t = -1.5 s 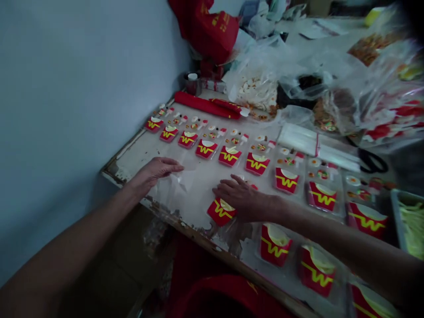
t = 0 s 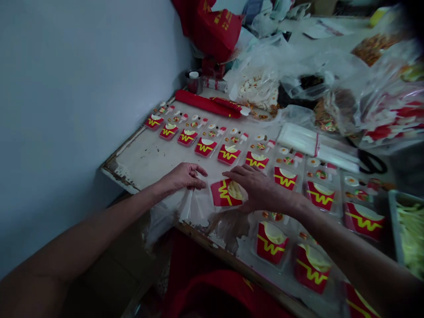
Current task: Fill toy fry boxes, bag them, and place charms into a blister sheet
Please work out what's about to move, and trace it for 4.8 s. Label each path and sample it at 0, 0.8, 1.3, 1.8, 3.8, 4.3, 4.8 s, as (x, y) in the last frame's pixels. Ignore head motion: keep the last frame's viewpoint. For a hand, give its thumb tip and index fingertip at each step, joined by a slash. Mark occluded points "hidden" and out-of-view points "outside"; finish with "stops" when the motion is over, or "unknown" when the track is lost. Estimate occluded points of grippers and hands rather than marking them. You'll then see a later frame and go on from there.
blister tray with red toy fry box: (238, 193) (205, 192) (207, 192) (202, 191) hidden hidden hidden
clear plastic bag: (184, 208) (194, 195) (204, 193) (201, 193) hidden hidden hidden
left hand: (207, 186)/(207, 177) (183, 192)/(184, 178) (195, 189)/(198, 190) (198, 196)/(199, 197) unknown
right hand: (236, 207)/(223, 175) (202, 212)/(209, 181) (207, 210)/(217, 190) (203, 210)/(215, 178) (146, 259)/(152, 251) (289, 292)/(280, 275) (387, 167)/(382, 165)

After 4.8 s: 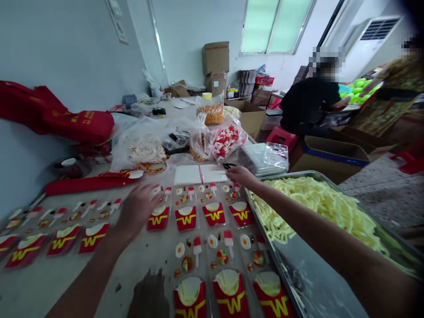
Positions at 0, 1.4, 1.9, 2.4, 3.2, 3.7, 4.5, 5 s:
blister tray with red toy fry box: (189, 279) (189, 279) (189, 279) (189, 279) (189, 279) (172, 288) (164, 252) (163, 255)
thin stack of clear plastic bags: (201, 174) (205, 169) (222, 159) (180, 209) outside outside outside outside
right hand: (228, 177)/(227, 177) (213, 158)/(213, 162) (233, 153)/(238, 155) unknown

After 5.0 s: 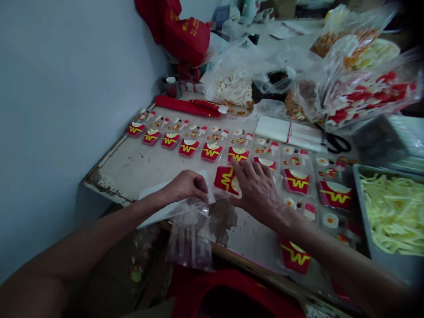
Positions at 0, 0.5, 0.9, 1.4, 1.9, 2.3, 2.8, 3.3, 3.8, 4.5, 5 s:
blister tray with red toy fry box: (238, 183) (235, 184) (233, 202) (227, 202) (226, 206) (219, 203) (216, 201) stops
clear plastic bag: (191, 233) (186, 224) (179, 206) (178, 207) (178, 208) (180, 204) (190, 212) (198, 213) (197, 213) (201, 211) (208, 211)
left hand: (209, 200)/(204, 192) (205, 192)/(208, 181) (203, 193)/(208, 184) (200, 189)/(204, 183) (204, 194)/(213, 183) (204, 183)/(206, 172) (195, 205)/(199, 185) (194, 204)/(203, 191) (195, 198)/(200, 185) (206, 195)/(206, 193) (211, 195)/(213, 197)
right hand: (232, 192)/(232, 159) (228, 197)/(225, 164) (229, 220)/(218, 185) (225, 220)/(213, 186) (218, 219)/(211, 191) (207, 218)/(210, 189) (203, 220)/(210, 191) (207, 213)/(203, 204) (206, 220)/(202, 199) (210, 221)/(212, 197) (209, 215)/(216, 190)

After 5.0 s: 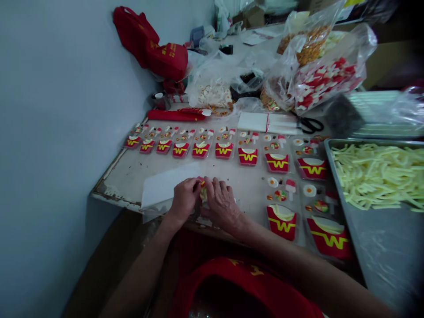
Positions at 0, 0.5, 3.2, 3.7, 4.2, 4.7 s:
blister tray with red toy fry box: (282, 210) (282, 210) (282, 210) (282, 210) (282, 210) (251, 200)
left hand: (201, 184)/(203, 186) (192, 183)/(193, 184) unknown
right hand: (202, 202)/(205, 179) (225, 191)/(237, 169) (164, 257)/(160, 257) (163, 245)/(156, 239) (289, 247)/(282, 241) (257, 232)/(239, 212)

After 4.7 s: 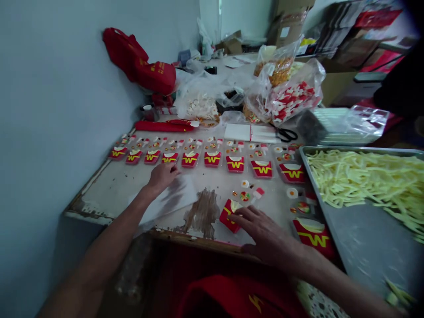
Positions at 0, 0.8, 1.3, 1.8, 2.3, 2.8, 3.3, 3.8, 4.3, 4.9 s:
blister tray with red toy fry box: (241, 207) (240, 198) (243, 179) (247, 170) (250, 178) (241, 182) (239, 189) (236, 197) (215, 207) (212, 213)
clear plastic bag: hidden (168, 203) (176, 207) (192, 216) (187, 221) (182, 217) (180, 219) (179, 213) (174, 214) (194, 219)
left hand: (179, 172)/(176, 173) (187, 184)/(185, 189) (198, 183)/(197, 187) (211, 189)/(201, 187) (214, 199)/(207, 194) (212, 195)/(208, 180) (211, 196)/(207, 183) (211, 196)/(210, 184) (199, 201)/(212, 192) (192, 216)/(193, 199)
right hand: (249, 239)/(230, 219) (242, 209)/(227, 179) (236, 191)/(238, 158) (238, 183)/(244, 150) (241, 188)/(243, 158) (238, 193)/(233, 163) (237, 202)/(229, 172) (237, 212)/(222, 184) (209, 222)/(204, 191) (217, 233)/(223, 204)

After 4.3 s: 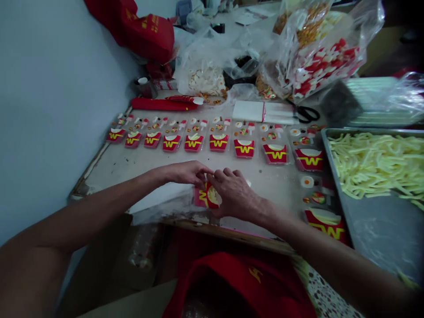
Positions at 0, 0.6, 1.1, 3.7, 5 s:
blister tray with red toy fry box: (221, 196) (215, 210) (226, 212) (162, 162) (162, 162)
blister tray with red toy fry box: (321, 213) (321, 213) (321, 213) (286, 198) (282, 172)
clear plastic bag: (178, 205) (200, 208) (213, 204) (122, 177) (122, 177)
left hand: (204, 190)/(218, 181) (197, 204)/(198, 187) (204, 194)/(204, 193) (190, 163)/(186, 163) (230, 180)/(221, 177)
right hand: (214, 211)/(209, 179) (222, 221)/(229, 193) (217, 216)/(226, 198) (280, 213)/(275, 210) (263, 183)/(277, 144)

